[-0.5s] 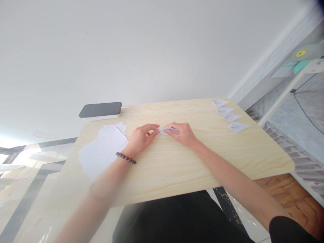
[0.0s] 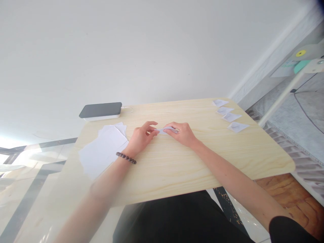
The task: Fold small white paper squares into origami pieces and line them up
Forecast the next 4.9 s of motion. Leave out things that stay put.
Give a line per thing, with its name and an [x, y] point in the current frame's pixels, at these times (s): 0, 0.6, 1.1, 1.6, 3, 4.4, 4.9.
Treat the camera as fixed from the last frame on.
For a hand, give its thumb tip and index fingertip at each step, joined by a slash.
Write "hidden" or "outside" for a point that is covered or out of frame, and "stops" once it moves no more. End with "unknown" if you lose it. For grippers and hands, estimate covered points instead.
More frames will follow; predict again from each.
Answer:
folded white origami paper: [166, 130] [166, 130] [166, 130] [165, 132] [161, 124] stops
left hand: [158, 132]/[157, 127] [159, 132]/[158, 135] [159, 134]/[160, 137] [160, 133]/[160, 137] [156, 128]/[155, 131] [156, 127]/[156, 135] [156, 128]/[157, 136]
right hand: [166, 130]/[165, 131] [167, 130]/[165, 130] [166, 132]/[165, 131] [166, 132]/[165, 132] [171, 122]/[166, 127] [170, 124]/[168, 130] [169, 126]/[169, 133]

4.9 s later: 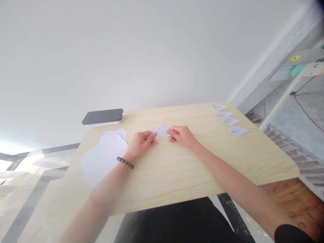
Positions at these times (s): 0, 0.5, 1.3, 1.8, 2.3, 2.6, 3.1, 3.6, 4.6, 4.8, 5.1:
folded white origami paper: [161, 132] [162, 133] [162, 131] [162, 133] [162, 133] [162, 133] [163, 132] [163, 136] [158, 140] stops
left hand: [157, 133]/[157, 142] [157, 134]/[156, 145] [157, 135]/[159, 142] [160, 140]/[158, 125] [162, 142]/[158, 128] [162, 142]/[158, 129] [163, 142]/[159, 128] [156, 133]/[160, 141] [156, 131]/[159, 140] [156, 132]/[158, 141] [157, 134]/[159, 139]
right hand: [169, 131]/[169, 138] [169, 132]/[172, 140] [169, 131]/[171, 138] [169, 132]/[169, 137] [168, 139]/[165, 138] [168, 138]/[166, 140] [169, 136]/[166, 138] [165, 138]/[168, 140] [168, 137]/[162, 137] [167, 139]/[163, 137] [164, 138]/[166, 141]

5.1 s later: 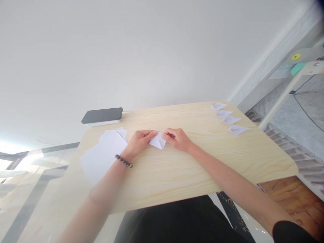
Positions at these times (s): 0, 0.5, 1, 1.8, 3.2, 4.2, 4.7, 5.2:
left hand: [157, 133]/[159, 138] [157, 133]/[160, 134] [157, 133]/[159, 136] [158, 134]/[160, 136] [159, 134]/[162, 138] [162, 143]/[160, 145] [157, 133]/[161, 142] [163, 143]/[160, 145]
right hand: [164, 137]/[166, 140] [165, 135]/[170, 142] [165, 136]/[172, 142] [166, 133]/[172, 140] [168, 131]/[172, 138] [165, 134]/[169, 141] [166, 133]/[171, 140] [165, 135]/[168, 140]

